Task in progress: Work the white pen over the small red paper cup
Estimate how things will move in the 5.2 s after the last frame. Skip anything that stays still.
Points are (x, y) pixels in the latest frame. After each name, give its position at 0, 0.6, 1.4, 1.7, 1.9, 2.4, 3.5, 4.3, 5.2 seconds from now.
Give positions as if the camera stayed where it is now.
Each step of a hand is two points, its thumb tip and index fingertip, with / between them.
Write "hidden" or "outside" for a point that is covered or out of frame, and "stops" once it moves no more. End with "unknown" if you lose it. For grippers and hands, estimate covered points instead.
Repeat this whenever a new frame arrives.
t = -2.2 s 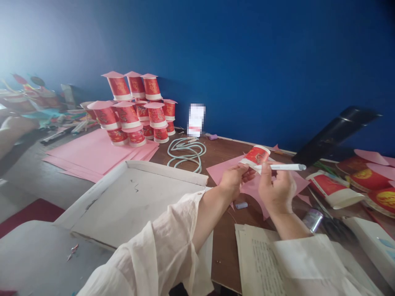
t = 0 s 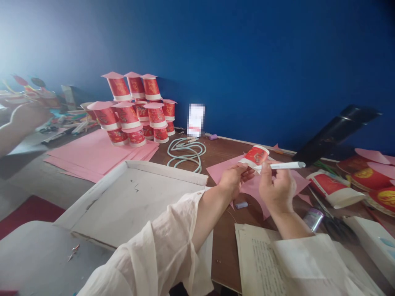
small red and white paper cup: (255, 156) (250, 153) (254, 153) (254, 151) (249, 148) (249, 150) (252, 151) stops
white marker pen: (281, 166) (275, 169) (259, 172) (258, 171) (262, 169) (274, 172) stops
left hand: (247, 164)/(249, 165) (241, 161)/(243, 161) (246, 161)/(247, 161) (247, 160)/(246, 160) (245, 158)/(243, 159) (249, 160)/(244, 163) (252, 160)/(248, 164) stops
right hand: (264, 165)/(264, 164) (265, 166)/(269, 159) (254, 171)/(254, 161) (253, 171)/(251, 161) (256, 168)/(256, 157) (263, 165)/(261, 157) (259, 165)/(257, 161) (262, 164)/(259, 161) (263, 164)/(259, 161)

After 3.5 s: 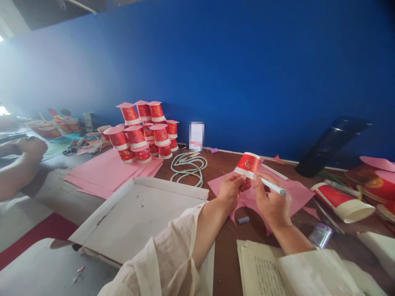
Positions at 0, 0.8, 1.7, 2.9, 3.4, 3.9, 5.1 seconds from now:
white marker pen: (270, 185) (272, 184) (272, 184) (276, 184) (275, 181) (273, 181) (277, 182)

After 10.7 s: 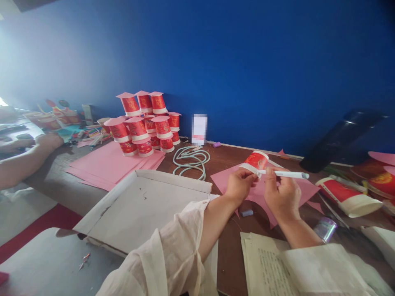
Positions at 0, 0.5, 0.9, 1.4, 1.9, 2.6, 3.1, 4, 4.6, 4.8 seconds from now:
white marker pen: (285, 173) (283, 174) (281, 175) (282, 176) (277, 177) (274, 176) (285, 175) stops
left hand: (258, 175)/(258, 178) (259, 174)/(258, 178) (260, 174)/(257, 178) (261, 175)/(257, 178) (257, 177)/(257, 179) (256, 176)/(256, 178) (249, 167)/(250, 169) (253, 167)/(251, 171) stops
right hand: (268, 170)/(265, 171) (267, 170)/(265, 171) (264, 171)/(263, 168) (264, 171)/(263, 168) (262, 172)/(260, 168) (261, 172)/(258, 166) (268, 171)/(267, 166) (264, 171)/(262, 168) stops

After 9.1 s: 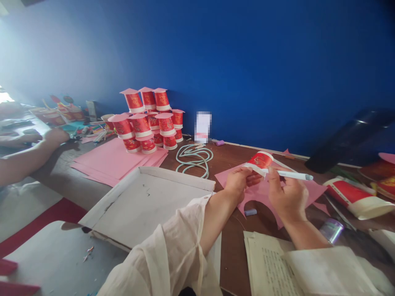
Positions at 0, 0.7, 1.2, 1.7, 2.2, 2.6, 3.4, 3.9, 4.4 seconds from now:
white marker pen: (290, 174) (291, 174) (291, 173) (291, 174) (291, 174) (290, 174) (290, 177) (274, 176) (272, 181)
left hand: (254, 168)/(253, 170) (254, 168)/(253, 170) (253, 169)/(253, 170) (252, 169)/(253, 170) (253, 168)/(254, 170) (254, 168)/(254, 170) (252, 167)/(252, 170) (245, 166)/(249, 165) (248, 166)/(251, 167)
right hand: (270, 170)/(269, 170) (271, 170)/(270, 170) (270, 170)/(269, 171) (271, 170)/(270, 169) (271, 170)/(270, 169) (269, 170)/(268, 169) (273, 170)/(271, 164) (263, 175)/(267, 166) (262, 176)/(263, 169)

